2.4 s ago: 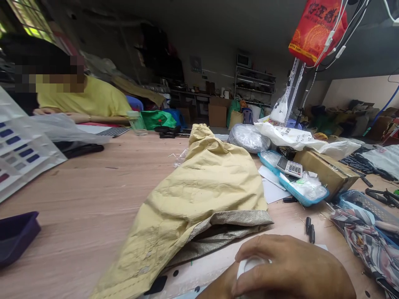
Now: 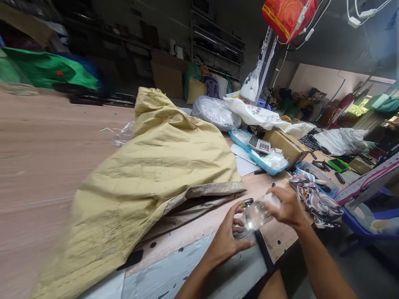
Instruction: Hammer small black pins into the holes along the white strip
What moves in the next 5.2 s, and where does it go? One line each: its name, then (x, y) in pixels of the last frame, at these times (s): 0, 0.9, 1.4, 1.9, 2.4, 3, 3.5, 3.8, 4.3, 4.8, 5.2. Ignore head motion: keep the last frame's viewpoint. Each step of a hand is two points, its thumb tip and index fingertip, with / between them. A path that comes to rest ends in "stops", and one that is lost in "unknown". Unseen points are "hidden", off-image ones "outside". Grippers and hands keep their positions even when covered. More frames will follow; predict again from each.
clear jar with white lid: (260, 213) (286, 193) (297, 185) stops
small mallet with black handle: (259, 237) (259, 237) (268, 231) (274, 231) (275, 237) (284, 286) outside outside (269, 262) (271, 245) (271, 245)
black plastic clip: hidden hidden hidden hidden (207, 259) (207, 255) (210, 249) (210, 251) (210, 251) outside hidden
left hand: (253, 240)/(242, 202) (155, 231)/(150, 218) (149, 229)/(147, 220) (165, 224)/(157, 222) (211, 264)/(209, 251) (213, 256)/(212, 250) (214, 253)/(213, 247) (214, 252)/(213, 249) (214, 252)/(213, 247) outside outside

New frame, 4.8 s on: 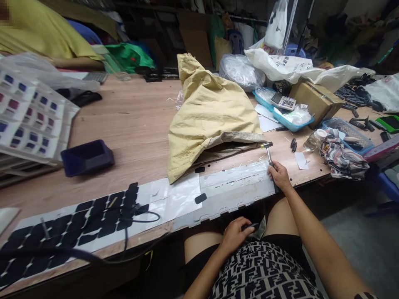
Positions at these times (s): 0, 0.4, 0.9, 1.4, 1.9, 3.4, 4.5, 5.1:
black plastic clip: hidden hidden hidden (237, 158) (240, 172) (240, 172) hidden hidden
left hand: (251, 226)/(251, 226) (254, 226)/(255, 219) (241, 142)/(238, 141) (236, 160)/(236, 158) (241, 174)/(241, 170) (241, 174)/(241, 171) (241, 146)/(242, 146) (239, 150)/(236, 149)

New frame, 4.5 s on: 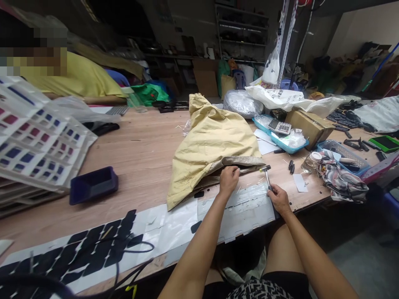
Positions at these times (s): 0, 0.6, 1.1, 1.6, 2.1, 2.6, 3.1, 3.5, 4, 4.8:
small mallet with black handle: (269, 184) (268, 185) (269, 186) (254, 204) (247, 210) (268, 185) (267, 187) (267, 187) (267, 186) (263, 192)
black plastic clip: hidden (236, 171) (238, 197) (238, 197) (239, 195) (239, 197) hidden hidden hidden hidden
black plastic clip: hidden hidden hidden hidden hidden hidden hidden hidden (241, 173) (239, 197)
left hand: (239, 170)/(240, 170) (237, 173)/(234, 173) (237, 201)/(237, 196) (236, 200)/(237, 196) (237, 199)/(238, 196) (237, 200)/(238, 196) (245, 255)/(249, 252) (244, 180)/(244, 179) (242, 174)/(239, 175) (238, 201)/(237, 197)
right hand: (268, 190)/(266, 187) (268, 191)/(266, 186) (268, 191)/(266, 187) (257, 214)/(252, 204) (254, 219)/(248, 209) (267, 190)/(265, 187) (266, 192)/(264, 187) (266, 192)/(264, 188) (266, 192)/(264, 187) (264, 201)/(263, 192)

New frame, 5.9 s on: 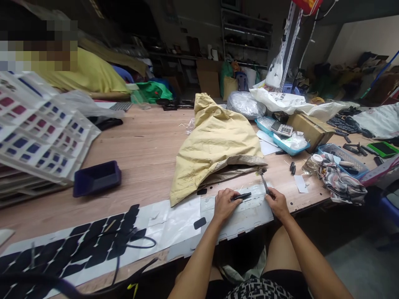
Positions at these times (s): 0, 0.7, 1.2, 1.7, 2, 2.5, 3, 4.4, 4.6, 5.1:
small mallet with black handle: (267, 189) (267, 187) (266, 188) (267, 188) (267, 189) (261, 201) (256, 208) (265, 188) stops
black plastic clip: (242, 196) (251, 234) hidden hidden hidden hidden hidden hidden hidden hidden
black plastic clip: hidden hidden hidden (231, 176) (239, 198) (239, 197) (239, 196) hidden hidden hidden
left hand: (240, 198)/(240, 194) (249, 238)/(249, 235) unknown
right hand: (266, 195)/(264, 189) (266, 194)/(265, 189) (267, 194)/(264, 190) (267, 194)/(264, 190) (267, 194)/(264, 190) (264, 209)/(261, 201) (260, 216)/(256, 207) (264, 195)/(263, 189) stops

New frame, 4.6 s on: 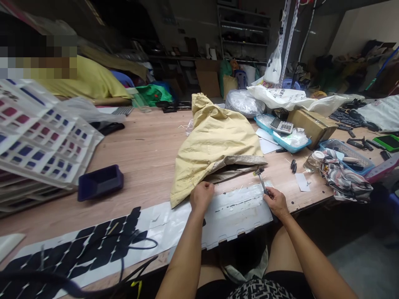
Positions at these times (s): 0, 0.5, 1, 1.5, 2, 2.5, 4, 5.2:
black plastic clip: hidden hidden hidden (208, 185) (243, 195) (243, 195) (254, 228) hidden
left hand: (212, 184)/(212, 186) (182, 177)/(179, 181) unknown

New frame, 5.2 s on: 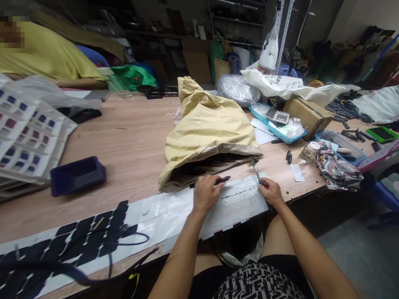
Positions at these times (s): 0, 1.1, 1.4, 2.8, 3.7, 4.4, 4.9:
small mallet with black handle: (259, 179) (256, 196) (253, 197) (262, 178) (262, 181) (253, 195) (262, 178)
black plastic clip: (223, 179) (238, 187) (237, 186) hidden hidden hidden hidden
left hand: (222, 182)/(220, 180) (240, 187)/(240, 184) (240, 187)/(240, 184) (196, 177)/(195, 171) (237, 188)/(237, 185) stops
right hand: (260, 185)/(258, 181) (260, 203)/(256, 196) (257, 203)/(253, 196) (262, 184)/(260, 179) (261, 188)/(260, 182) (255, 203)/(251, 195) (261, 183)/(259, 178)

